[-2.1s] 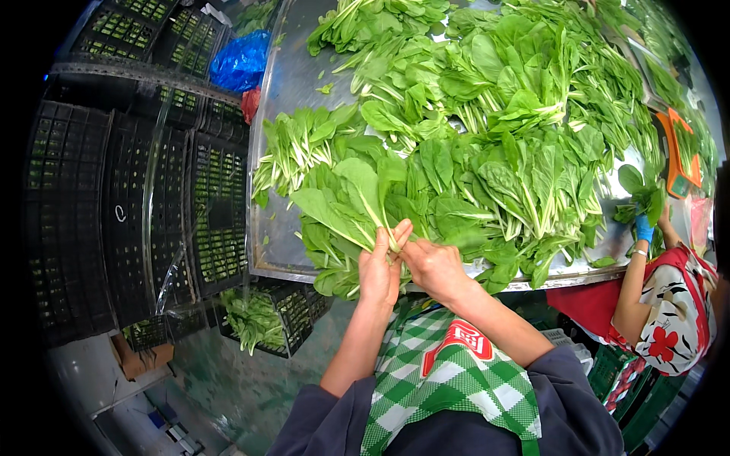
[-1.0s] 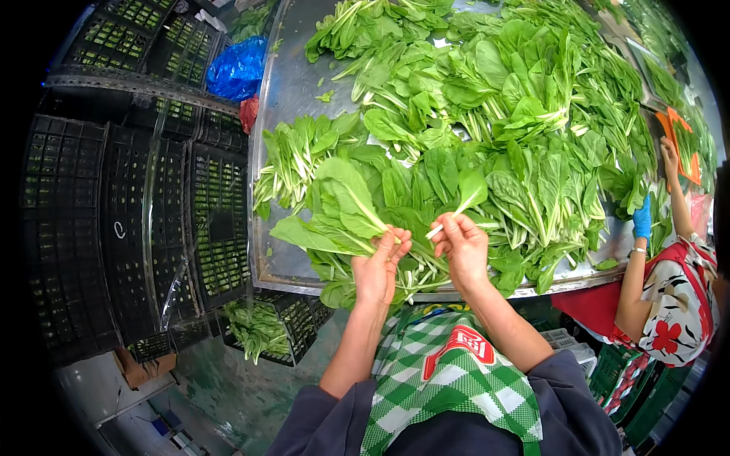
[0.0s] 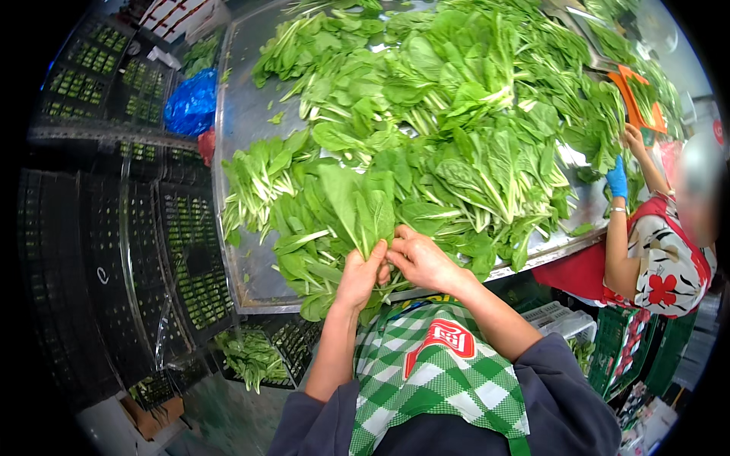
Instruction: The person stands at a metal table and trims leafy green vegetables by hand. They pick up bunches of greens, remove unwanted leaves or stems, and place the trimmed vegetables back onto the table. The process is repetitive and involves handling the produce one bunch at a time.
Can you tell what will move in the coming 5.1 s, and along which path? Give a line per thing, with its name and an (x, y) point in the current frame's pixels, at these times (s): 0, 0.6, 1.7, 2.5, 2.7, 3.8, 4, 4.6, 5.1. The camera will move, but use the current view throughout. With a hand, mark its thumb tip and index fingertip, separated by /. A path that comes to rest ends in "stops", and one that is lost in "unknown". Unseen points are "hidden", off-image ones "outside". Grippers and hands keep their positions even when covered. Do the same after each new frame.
bunch of leafy greens: (359, 212) (367, 216) (322, 227) (308, 225) (312, 226) (298, 231) (309, 227) (322, 211) (405, 196)
large bok choy plant: (470, 182) (470, 187) (380, 199) (357, 196) (363, 195) (351, 196) (356, 194) (338, 199) hidden
left hand: (380, 243)/(391, 241) (416, 229)/(409, 242) (386, 245)/(375, 250) (367, 241)/(358, 248) (371, 241)/(360, 248) (360, 232)/(357, 232) (343, 229)/(363, 224) (362, 230)/(375, 213) (395, 245)/(381, 231)
right hand: (392, 257)/(391, 251) (505, 227)/(513, 219) (398, 258)/(398, 252) (387, 242)/(378, 240) (385, 243)/(381, 242) (380, 251)/(376, 243) (385, 246)/(377, 241) (388, 260)/(371, 244) (375, 240)/(375, 216)

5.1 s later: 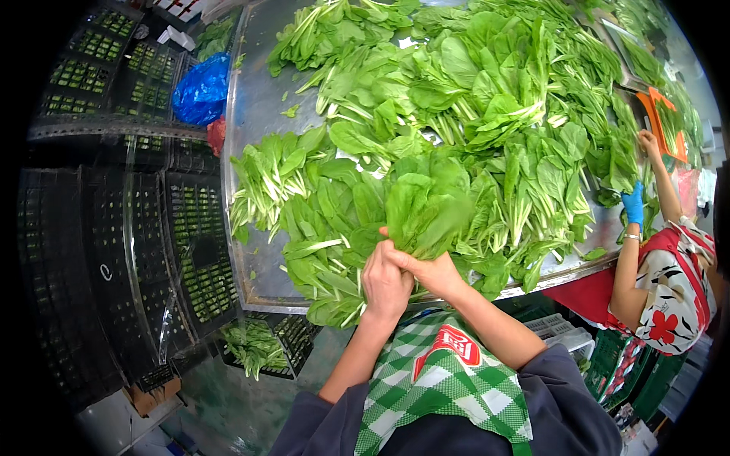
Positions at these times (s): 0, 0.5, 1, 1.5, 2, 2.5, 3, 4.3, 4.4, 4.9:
bunch of leafy greens: (424, 211) (428, 236) (402, 234) (389, 246) (370, 246) (334, 241) (323, 237) (295, 244) (293, 241) (341, 235)
long-stemmed green leaf: hidden hidden (454, 245) (456, 248) (420, 243) (422, 239) (469, 254) hidden hidden hidden
left hand: (409, 260)/(396, 245) (420, 290)/(416, 267) (415, 276)/(411, 252) (417, 295)/(417, 271) (405, 299)/(402, 267) (322, 276)/(384, 247) (347, 237)/(366, 247) (318, 252)/(329, 222) (327, 254)/(334, 223) (383, 248)/(390, 240)
right hand: (390, 258)/(392, 230) (406, 298)/(393, 264) (432, 266)/(439, 246) (469, 254)/(451, 228) (440, 246)/(436, 244) (459, 232)/(455, 234) (489, 228)/(480, 233) (404, 300)/(403, 275) (420, 267)/(429, 256) (400, 274)/(401, 273)

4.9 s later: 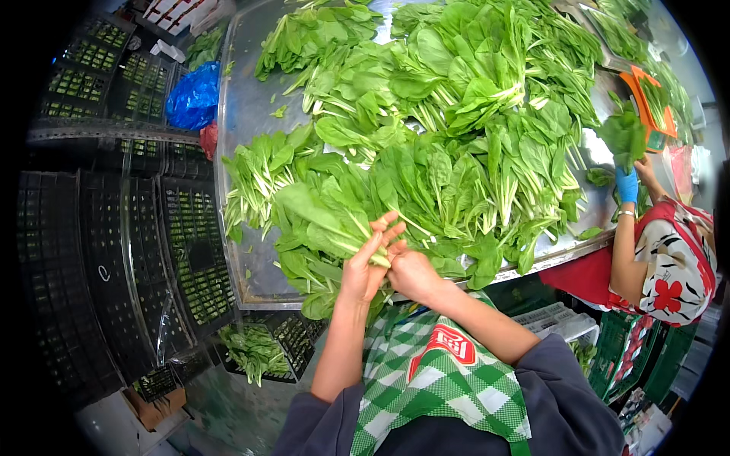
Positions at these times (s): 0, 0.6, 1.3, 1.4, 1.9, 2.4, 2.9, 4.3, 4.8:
bunch of leafy greens: (331, 222) (318, 208) (334, 209) (332, 212) (327, 208) (321, 217) (333, 214) (340, 216) (308, 237)
small bok choy plant: hidden (441, 193) (408, 191) (404, 189) (386, 183) (361, 187) (390, 193) (369, 203) hidden
left hand: (373, 233)/(380, 225) (365, 224)/(368, 215) (398, 223)/(391, 219) (397, 224)/(391, 220) (386, 228)/(377, 212) (366, 212)/(361, 213) (399, 229)/(392, 230) (379, 235)/(387, 232) (354, 231)/(350, 222)
right hand: (393, 262)/(394, 261) (450, 223)/(453, 226) (496, 208)/(511, 194) (473, 220)/(497, 199) (411, 219)/(411, 208) (430, 241)/(426, 238) (414, 239)/(410, 227) (398, 241)/(399, 236) (409, 242)/(413, 235)

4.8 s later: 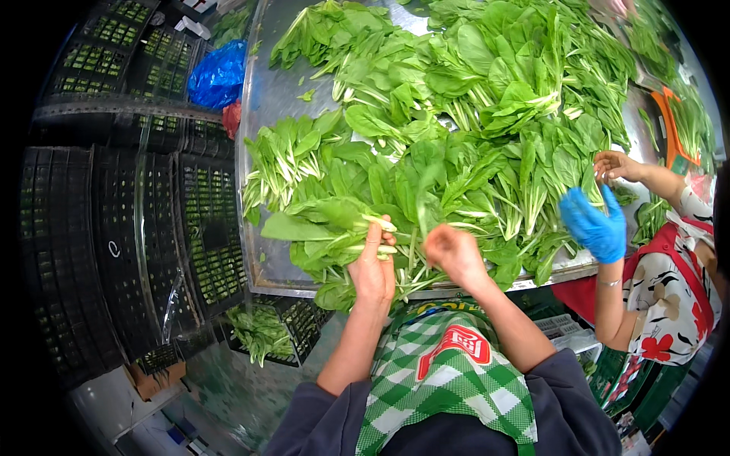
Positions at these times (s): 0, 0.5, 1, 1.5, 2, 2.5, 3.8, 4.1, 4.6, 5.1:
bunch of leafy greens: (328, 228) (352, 213) (327, 220) (333, 218) (390, 200) (346, 191) (341, 215) (345, 229) (345, 222) (365, 210)
pale-stemmed bok choy plant: hidden hidden hidden hidden hidden (455, 173) (412, 196) (413, 198) (391, 189) (422, 167)
left hand: (377, 226)/(373, 216) (406, 235)/(397, 222) (389, 228)/(376, 218) (364, 225)/(375, 229) (428, 232)/(433, 230) (396, 220)/(387, 224) (414, 229)/(398, 235) (422, 229)/(408, 239) (410, 226)/(404, 230) (401, 222)/(418, 220)
right hand: (431, 241)/(435, 235) (418, 232)/(418, 226) (418, 251)/(424, 237) (450, 219)/(438, 216) (426, 253)/(420, 263) (468, 180)/(469, 194) (443, 225)/(436, 232) (456, 221)/(450, 230) (427, 237)/(426, 231) (445, 229)/(435, 241)

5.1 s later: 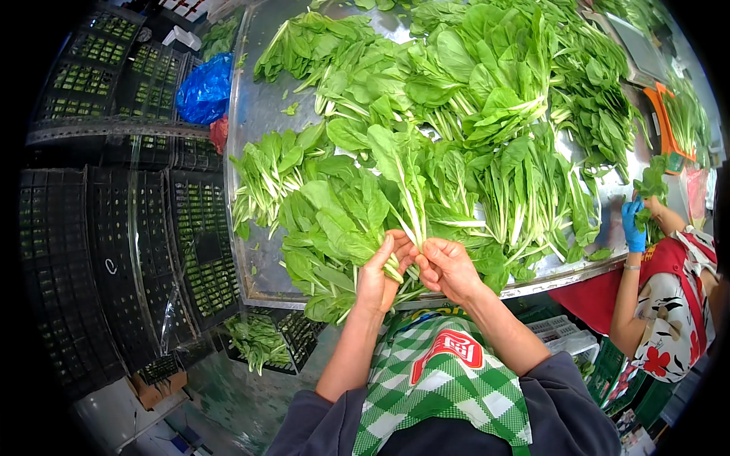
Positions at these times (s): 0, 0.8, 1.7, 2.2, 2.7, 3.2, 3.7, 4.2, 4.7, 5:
bunch of leafy greens: (348, 226) (337, 235) (247, 275) (338, 215) (332, 215) (321, 227) (323, 222) (324, 227) (322, 229) (335, 221)
pale-stemmed bok choy plant: (401, 182) (384, 196) (273, 166) (275, 153) stops
handful of loose greens: hidden hidden (416, 199) (427, 204) (448, 176) (486, 153) (475, 158) (475, 158) (475, 158) hidden
white-stemmed bok choy plant: hidden hidden hidden hidden hidden hidden hidden hidden (428, 189) (412, 226)
left hand: (384, 236)/(401, 234) (395, 246)/(396, 235) (277, 265)/(291, 273) (377, 228)/(394, 230) (374, 227)/(380, 218) (369, 234)/(375, 224) (370, 234)/(375, 222) (369, 236)/(375, 225) (368, 239)/(374, 231) (389, 243)/(383, 243)
right hand: (428, 243)/(418, 254) (410, 251)/(402, 261) (294, 197)/(297, 202) (429, 272)/(437, 253) (441, 209)/(460, 209) (515, 168)/(529, 157) (414, 211)/(425, 200) (471, 220)/(494, 199) (414, 201)/(419, 215) (401, 254)/(396, 250)

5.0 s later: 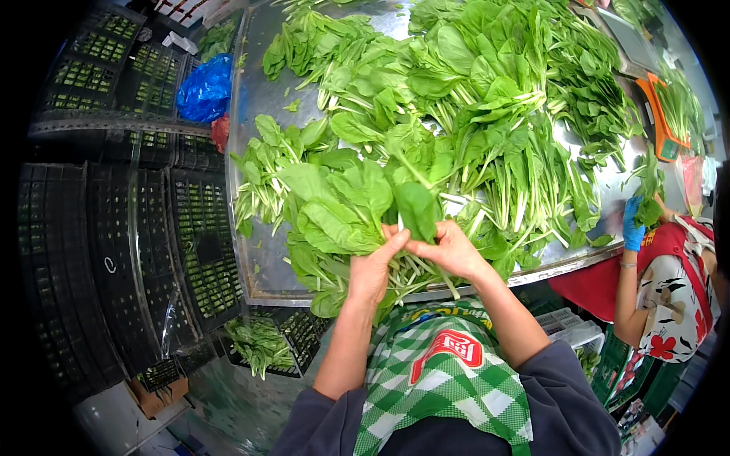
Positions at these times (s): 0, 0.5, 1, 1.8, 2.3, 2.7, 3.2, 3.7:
bunch of leafy greens: (340, 211) (316, 227) (329, 217) (319, 224) (344, 223) (331, 223) (329, 224) (343, 217)
white-stemmed bok choy plant: (417, 214) (368, 190) (372, 201) (365, 210) hidden hidden hidden hidden
small bok choy sprig: hidden hidden hidden (407, 202) (398, 201) (391, 200) hidden hidden
small bok choy plant: hidden hidden hidden hidden hidden (444, 222) (421, 200) (425, 192)
left hand: (396, 232)/(389, 232) (386, 235)/(372, 243) (393, 243)/(377, 247) (376, 250)/(364, 250) (407, 248)/(388, 243) (397, 236)/(374, 233) (395, 236)/(382, 237) (408, 234)/(403, 234)
right hand: (408, 243)/(402, 239) (407, 237)/(410, 227) (427, 214)/(420, 216) (438, 228)/(431, 222) (416, 255)/(416, 243) (433, 265)/(443, 241) (413, 252)/(411, 246) (427, 230)/(422, 234)

